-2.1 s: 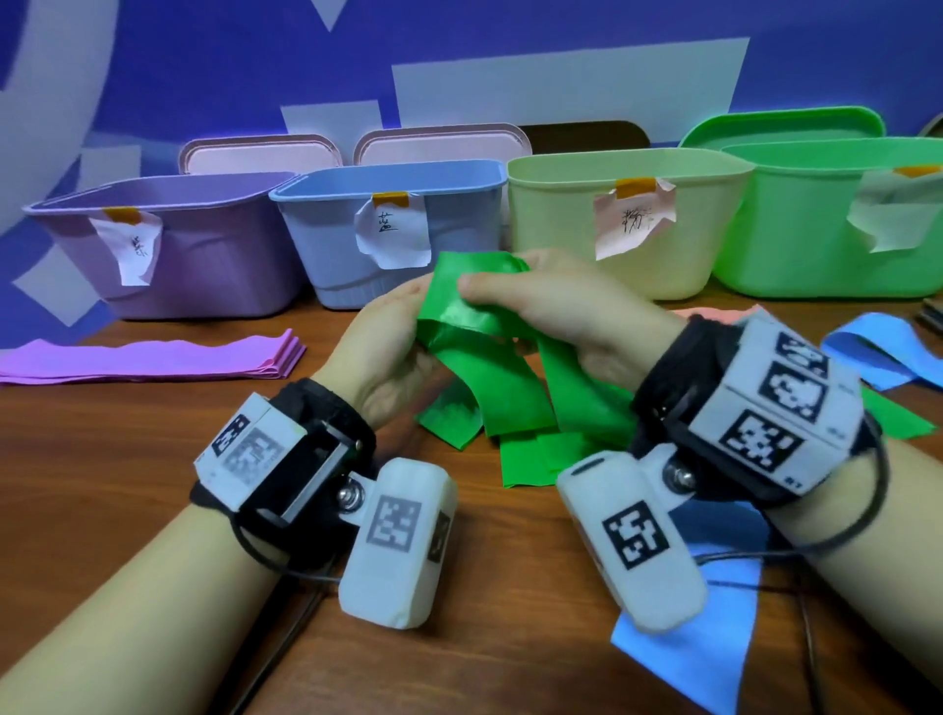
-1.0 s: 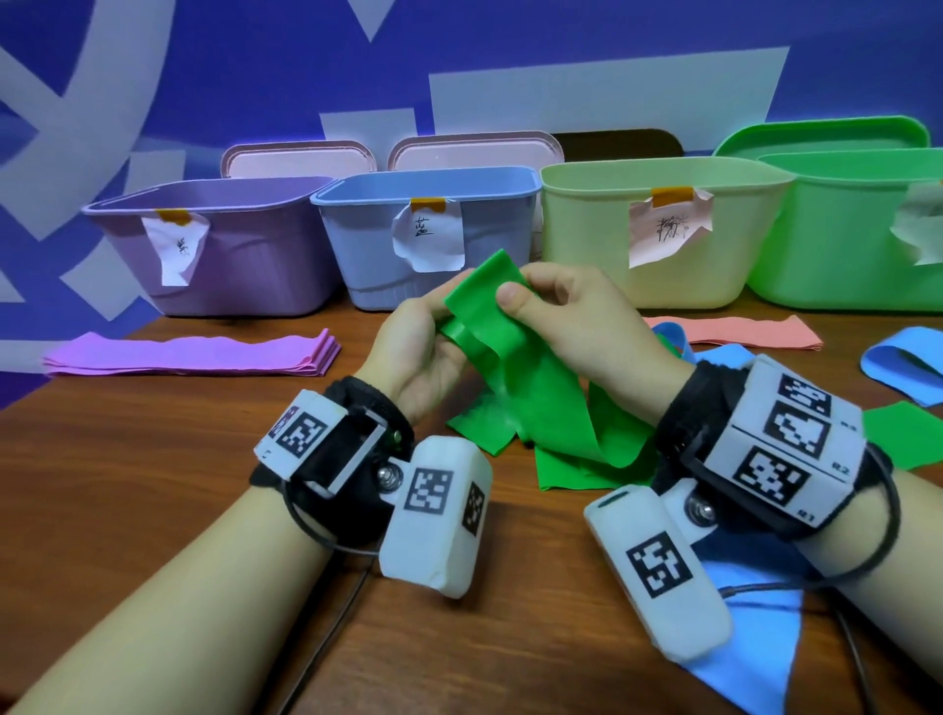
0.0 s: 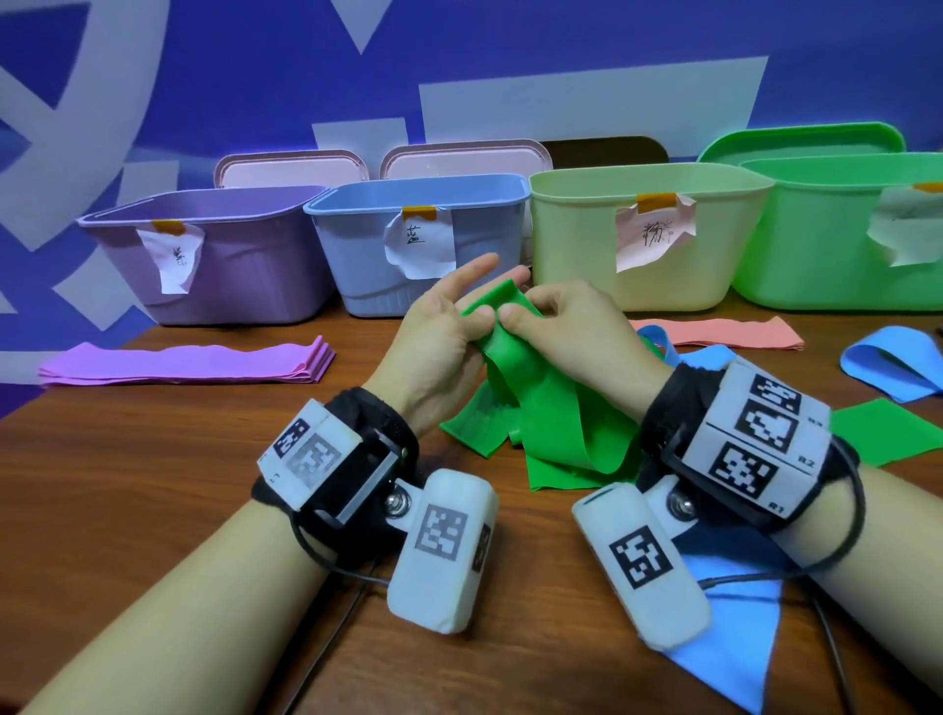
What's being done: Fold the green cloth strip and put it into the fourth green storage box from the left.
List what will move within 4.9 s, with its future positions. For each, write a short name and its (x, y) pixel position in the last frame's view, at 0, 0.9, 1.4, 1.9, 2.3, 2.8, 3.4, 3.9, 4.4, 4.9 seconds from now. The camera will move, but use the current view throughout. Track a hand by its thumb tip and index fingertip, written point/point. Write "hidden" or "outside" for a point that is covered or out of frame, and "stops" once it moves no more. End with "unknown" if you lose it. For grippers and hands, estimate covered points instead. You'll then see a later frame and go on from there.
green cloth strip bunch: (545, 391) (615, 225) (586, 129) (569, 237) (557, 256) (454, 243) (534, 270) (552, 282) (563, 288) (557, 276)
green cloth strip: hidden (640, 409) (640, 409) (640, 409) (643, 432) (681, 304) (627, 257) (603, 248) (611, 260) (578, 288)
left hand: (495, 316)/(506, 256) (572, 20)/outside outside outside outside/(554, 14) outside/(441, 34) (582, 98)/(595, 113) (562, 72)/(613, 93) (571, 71)/(631, 97) (575, 54)/(606, 88)
right hand: (495, 303)/(499, 328) outside outside (646, 213)/(640, 209) (595, 391)/(588, 363) (584, 167)/(593, 194) (612, 74)/(621, 67) (608, 88)/(618, 82) (624, 71)/(648, 82) (630, 125)/(637, 127)

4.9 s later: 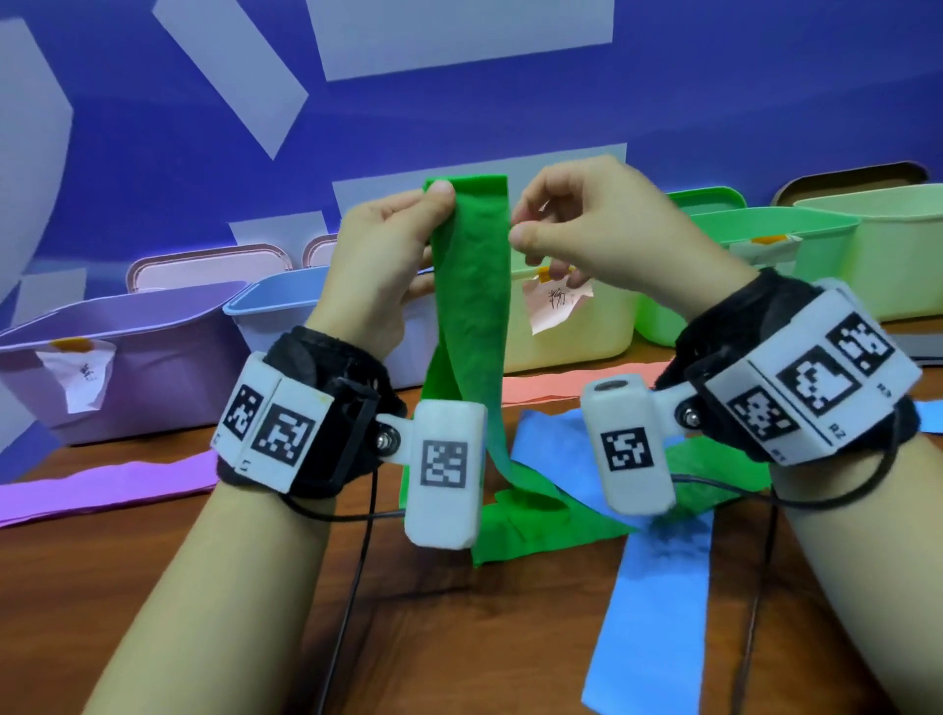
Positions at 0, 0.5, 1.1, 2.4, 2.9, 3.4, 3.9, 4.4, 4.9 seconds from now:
green cloth strip bunch: (469, 361) (473, 353) (474, 350) (367, 312) (409, 338) (448, 351) (494, 353) (519, 349) (503, 341)
green cloth strip: (597, 523) (678, 490) (700, 425) (612, 434) (534, 327) (508, 378) (511, 357) (524, 354) (506, 347)
left hand: (452, 180)/(482, 204) (460, 167)/(483, 198) (465, 164)/(490, 192) (321, 147)/(335, 174) (389, 174)/(409, 196) (446, 204)/(476, 217) (482, 214)/(507, 225) (485, 231)/(520, 230) (473, 220)/(499, 228)
right hand: (509, 231)/(513, 234) (661, 463)/(643, 442) (661, 391)/(652, 380) (531, 418)/(559, 421) (499, 221)/(494, 223) (477, 231)/(470, 235) (502, 207)/(495, 217) (511, 204)/(517, 219) (473, 221)/(512, 223)

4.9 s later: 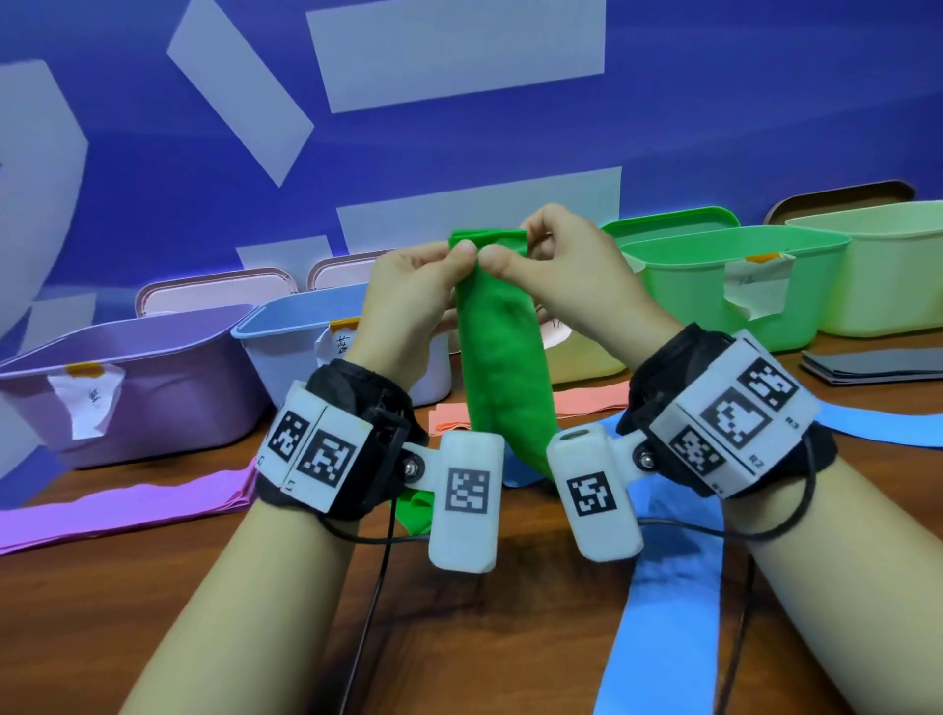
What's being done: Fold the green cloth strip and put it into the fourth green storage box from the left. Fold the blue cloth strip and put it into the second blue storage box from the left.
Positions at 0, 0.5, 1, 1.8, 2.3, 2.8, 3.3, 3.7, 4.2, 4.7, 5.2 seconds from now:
green cloth strip bunch: (505, 361) (492, 298) (532, 285) (553, 264) (524, 282) (618, 326) (735, 384) (803, 433) (809, 445) stops
blue cloth strip: (670, 590) (670, 590) (670, 590) (670, 590) (670, 590) (670, 590) (670, 590) (670, 590) (670, 590) (678, 569) (694, 506)
blue cloth strip: (881, 426) (881, 426) (881, 426) (881, 426) (881, 426) (881, 426) (881, 426) (881, 426) (881, 426) (743, 402) (790, 288)
left hand: (474, 245)/(499, 252) (436, 48)/(464, 63) outside (428, 77)/(441, 72) (359, 192)/(374, 189) (475, 298)/(501, 296) (606, 349)/(602, 354) (686, 399)/(684, 404) (673, 403)/(661, 410) (674, 458)/(654, 457) (617, 387)/(629, 381)
right hand: (474, 246)/(512, 247) (475, 274)/(451, 242) (466, 198)/(539, 135) (571, 376)/(578, 305) (663, 280)/(631, 335) (789, 354)/(805, 333) (935, 366)/outside outside (938, 374)/outside (721, 378)/(764, 390) (836, 246)/(830, 235)

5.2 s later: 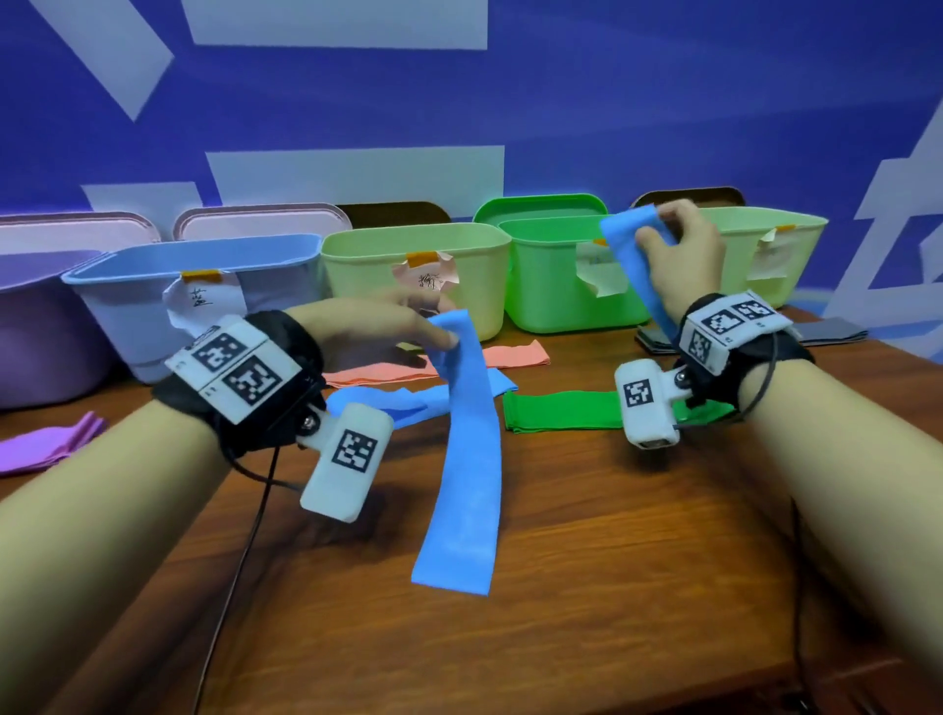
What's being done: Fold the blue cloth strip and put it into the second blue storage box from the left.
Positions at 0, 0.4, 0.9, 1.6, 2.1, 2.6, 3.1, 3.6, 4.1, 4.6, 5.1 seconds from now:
blue cloth strip: (471, 435) (439, 329) (412, 275) (311, 224) (202, 351) (351, 413) (337, 422) (315, 415) (329, 409) (301, 386) (170, 282)
blue cloth strip: (641, 273) (694, 143) (502, 305) (180, 346) (180, 383) (113, 342) (126, 395) (46, 377) (149, 388) (149, 378) hidden
left hand: (452, 343)/(457, 337) (431, 247)/(427, 247) (393, 179)/(397, 197) (301, 294)/(292, 299) (182, 183)/(179, 191) (290, 290)/(310, 298) (300, 322)/(311, 319) (275, 321)/(300, 309) (282, 323)/(307, 322) (250, 278)/(254, 296) (160, 55)/(154, 64)
right hand: (648, 233)/(646, 224) (704, 72)/(707, 63) (486, 230)/(485, 197) (398, 220)/(401, 249) (384, 289)/(377, 284) (337, 242)/(316, 221) (330, 294)/(326, 287) (306, 291)/(282, 272) (304, 317)/(295, 298) (283, 299)/(302, 277) (269, 328)/(274, 328)

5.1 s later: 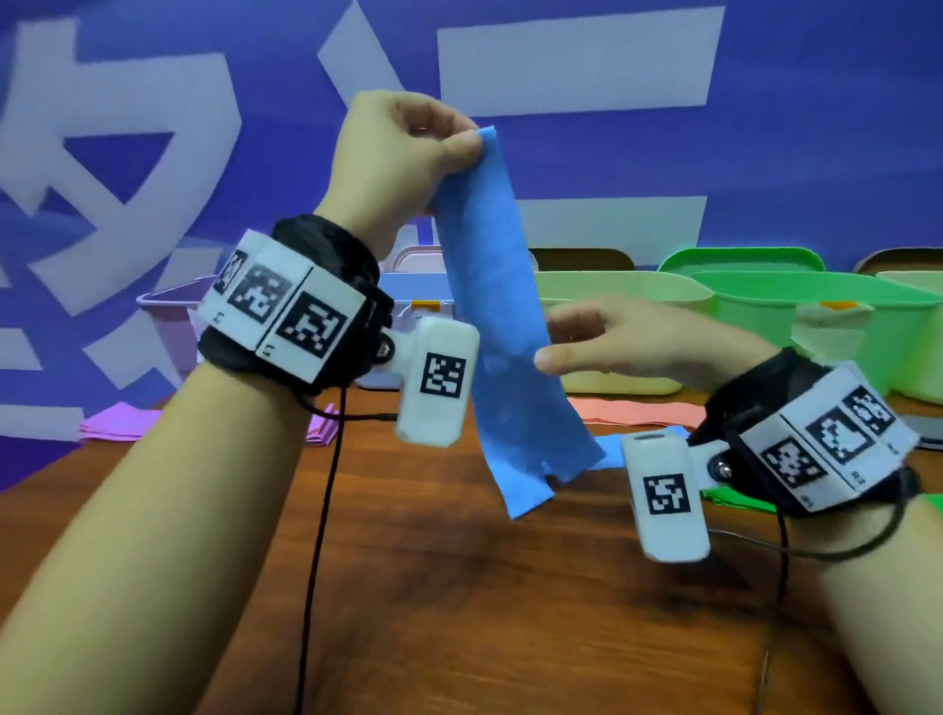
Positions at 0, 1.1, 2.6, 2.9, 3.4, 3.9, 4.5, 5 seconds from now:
blue cloth strip: (501, 324) (434, 343) (529, 338) (548, 349) (568, 372) (533, 333) (570, 355) (571, 363)
blue cloth strip: (619, 448) (542, 452) (554, 348) (566, 359) (578, 381) (585, 359) (582, 365) (580, 373)
left hand: (485, 141)/(486, 149) (422, 104)/(432, 103) (527, 120)/(557, 115) (520, 157)/(571, 144) (517, 203)/(555, 195) (528, 131)/(566, 108) (547, 141)/(599, 118) (584, 142)/(597, 125)
right hand: (518, 363)/(511, 362) (550, 455)/(560, 442) (550, 153)/(555, 138) (558, 164)/(596, 127) (564, 194)/(575, 186) (600, 169)/(630, 137) (601, 150)/(620, 129) (596, 141)/(621, 126)

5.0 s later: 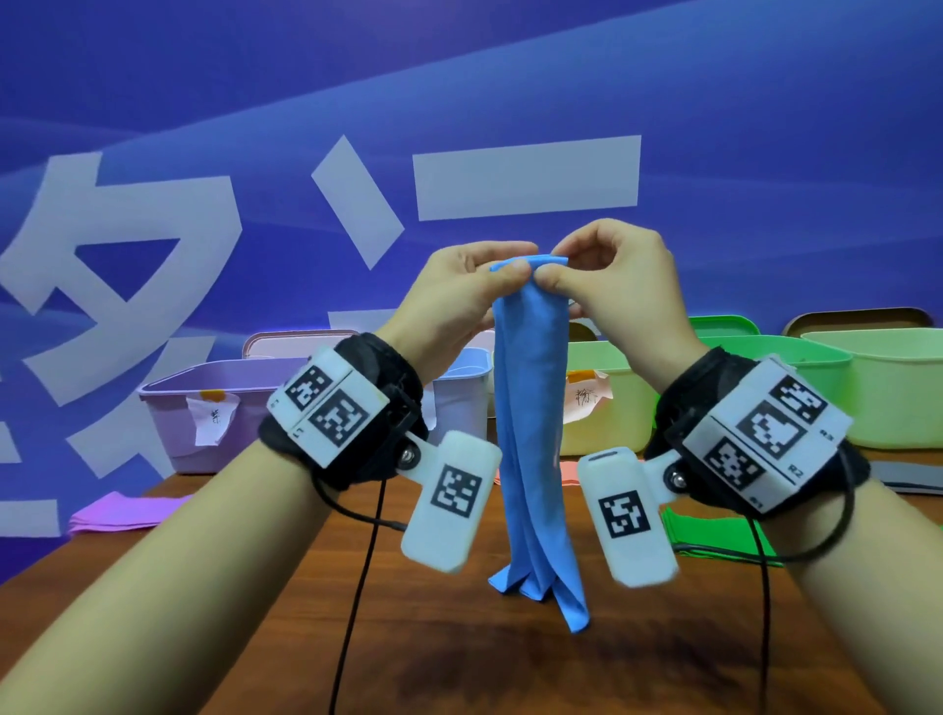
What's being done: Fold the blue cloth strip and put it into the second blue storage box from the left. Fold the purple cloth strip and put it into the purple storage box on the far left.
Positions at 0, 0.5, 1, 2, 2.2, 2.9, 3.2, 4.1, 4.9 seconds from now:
blue cloth strip: (530, 435) (520, 369) (440, 349) (433, 502) (431, 527) (398, 543) stops
purple cloth strip: (133, 512) (133, 512) (133, 512) (133, 512) (133, 512) (133, 512) (133, 512) (164, 462) (179, 356)
left hand: (527, 264)/(537, 249) (495, 178)/(513, 160) (338, 196)/(338, 167) (278, 477)/(287, 462) (274, 498)/(286, 484) (307, 477)/(300, 489) (338, 502)/(301, 502) (202, 422)/(202, 427) (136, 265)/(139, 256)
right hand: (536, 262)/(552, 253) (472, 360)/(514, 319) (462, 417)/(462, 420) (513, 499)/(513, 493) (514, 510)/(512, 507) (428, 501)/(436, 502) (364, 508)/(360, 514) (320, 520)/(315, 505) (319, 526)/(313, 513)

